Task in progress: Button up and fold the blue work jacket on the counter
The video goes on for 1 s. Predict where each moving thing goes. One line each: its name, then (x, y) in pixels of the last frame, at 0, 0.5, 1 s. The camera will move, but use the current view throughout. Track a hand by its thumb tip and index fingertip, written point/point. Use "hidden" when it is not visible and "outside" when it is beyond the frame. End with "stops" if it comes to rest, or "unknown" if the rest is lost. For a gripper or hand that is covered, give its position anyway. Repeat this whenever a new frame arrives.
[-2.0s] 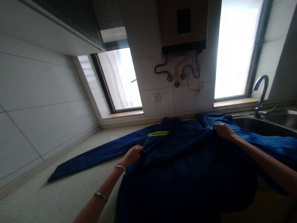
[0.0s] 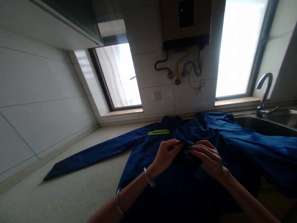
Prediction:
left hand: (184, 145)/(181, 151) (185, 147)/(184, 154) (183, 148)/(188, 150)

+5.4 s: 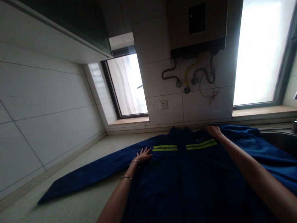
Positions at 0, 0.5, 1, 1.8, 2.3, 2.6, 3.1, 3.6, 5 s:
blue work jacket with yellow stripes: (187, 177) (185, 177) (185, 178) (189, 190) (190, 188) (190, 191) stops
left hand: (152, 155)/(151, 149) (154, 154)/(151, 148) (152, 153)/(151, 149) (166, 153)/(162, 144) (169, 148)/(170, 144) (170, 149)/(172, 146) (172, 150)/(172, 149) (170, 147)/(169, 153) (175, 145)/(171, 148)
right hand: (207, 131)/(207, 131) (190, 133)/(190, 129) (186, 129)/(188, 131) (195, 148)/(195, 147) (198, 147)/(197, 146) (198, 147)/(196, 147) (199, 147)/(198, 147) (198, 146)/(198, 149) (200, 141)/(199, 141)

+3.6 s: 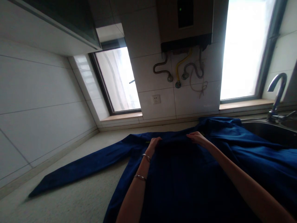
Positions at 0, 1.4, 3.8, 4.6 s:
right hand: (186, 135)/(187, 138) (188, 130)/(187, 130) (194, 127)/(194, 128) (190, 140)/(191, 141)

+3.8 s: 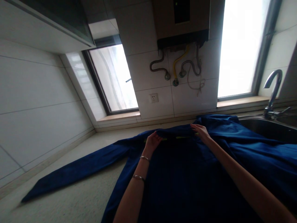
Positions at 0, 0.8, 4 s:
right hand: (192, 125)/(192, 126) (188, 138)/(189, 139) (190, 129)/(190, 129)

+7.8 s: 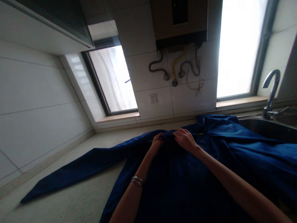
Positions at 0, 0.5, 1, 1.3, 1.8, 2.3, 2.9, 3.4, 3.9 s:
left hand: (165, 143)/(166, 136) (163, 145)/(168, 140) (163, 143)/(168, 139) (170, 147)/(169, 150) (171, 141)/(169, 140) (156, 135)/(156, 136) (176, 134)/(178, 129) (173, 123)/(176, 122) (172, 120)/(173, 118)
right hand: (176, 137)/(172, 134) (179, 134)/(173, 132) (181, 131)/(176, 129) (180, 132)/(176, 129) (175, 140)/(171, 137) (185, 134)/(186, 133) (186, 129)/(186, 131) (189, 130)/(187, 126) (189, 129)/(186, 124)

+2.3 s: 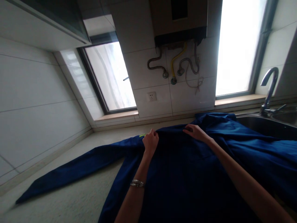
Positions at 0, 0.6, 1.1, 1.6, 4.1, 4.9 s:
blue work jacket with yellow stripes: (176, 172) (177, 171) (177, 167) (177, 168) (173, 160) (176, 159)
left hand: (155, 133)/(154, 134) (175, 132)/(177, 127) (172, 121)/(175, 120) (170, 118)/(172, 116) unknown
right hand: (184, 132)/(185, 131) (185, 127)/(185, 129) (188, 127)/(186, 124) (187, 127)/(185, 122) (174, 123)/(175, 119) (180, 128)/(177, 129)

